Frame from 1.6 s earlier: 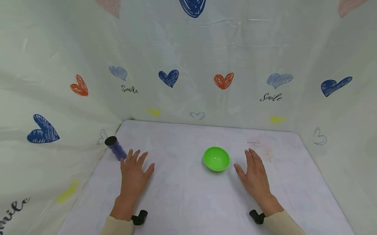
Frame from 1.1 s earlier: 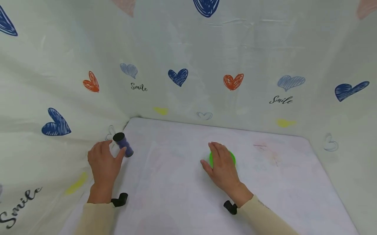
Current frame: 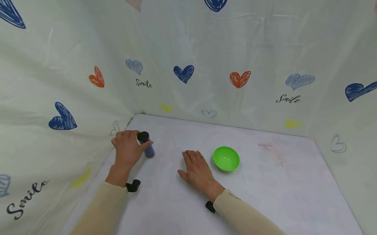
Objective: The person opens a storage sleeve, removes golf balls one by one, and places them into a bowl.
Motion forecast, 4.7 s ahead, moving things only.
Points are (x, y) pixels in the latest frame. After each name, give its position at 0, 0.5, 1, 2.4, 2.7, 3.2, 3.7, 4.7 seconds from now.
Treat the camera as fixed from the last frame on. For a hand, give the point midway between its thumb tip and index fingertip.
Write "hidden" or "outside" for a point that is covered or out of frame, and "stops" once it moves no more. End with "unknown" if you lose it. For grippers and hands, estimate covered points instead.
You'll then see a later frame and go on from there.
clear plastic golf ball sleeve: (147, 146) (184, 162) (201, 168) (202, 162) stops
black round sleeve cap: (143, 136) (183, 152) (205, 159) (209, 159) stops
blue golf ball: (146, 143) (184, 159) hidden (203, 160) stops
left hand: (141, 139) (183, 155) (203, 163) (202, 160) (202, 161) (204, 162) stops
right hand: (179, 163) (188, 164) (205, 171) (212, 160) (209, 161) (210, 162) stops

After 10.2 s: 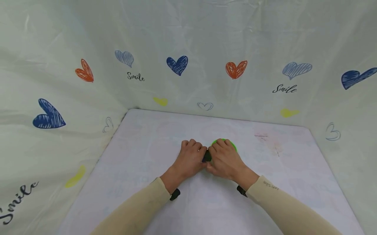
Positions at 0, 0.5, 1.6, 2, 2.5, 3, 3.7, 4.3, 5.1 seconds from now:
clear plastic golf ball sleeve: (203, 158) (204, 158) (201, 155) (200, 155) (202, 157) (201, 156) (199, 154) (200, 151) (200, 150)
black round sleeve cap: (207, 156) (208, 155) (206, 151) (206, 151) (207, 154) (208, 153) (209, 151) (211, 147) (213, 146)
left hand: (205, 157) (204, 159) (204, 154) (205, 153) (206, 155) (208, 156) (205, 154) (203, 151) (202, 149)
right hand: (210, 159) (212, 159) (209, 153) (208, 153) (208, 154) (209, 154) (211, 154) (215, 149) (215, 149)

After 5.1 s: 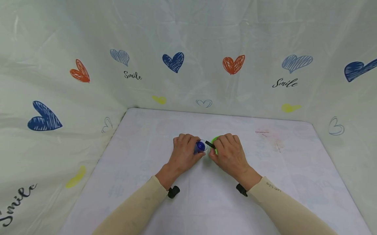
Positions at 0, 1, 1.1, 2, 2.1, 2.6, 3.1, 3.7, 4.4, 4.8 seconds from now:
black round sleeve cap: (210, 144) (246, 144) (250, 146) (252, 159) (253, 159) stops
right hand: (214, 147) (253, 147) (257, 149) (261, 159) (261, 159) (240, 148) (203, 147) (202, 149) (207, 147) (207, 150)

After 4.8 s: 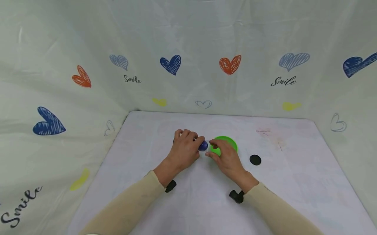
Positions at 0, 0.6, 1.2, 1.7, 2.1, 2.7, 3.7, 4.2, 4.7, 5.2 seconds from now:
blue golf ball: (203, 146) (203, 147) (204, 147) (207, 147) (207, 147) (207, 148) (209, 150) stops

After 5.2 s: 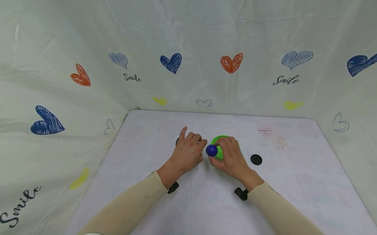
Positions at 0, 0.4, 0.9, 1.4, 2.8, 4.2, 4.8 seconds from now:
blue golf ball: (212, 151) (212, 150) (212, 151) (211, 151) (228, 146) (226, 147) (226, 149)
right hand: (212, 152) (212, 152) (211, 153) (210, 154) (228, 149) (226, 149) (225, 145)

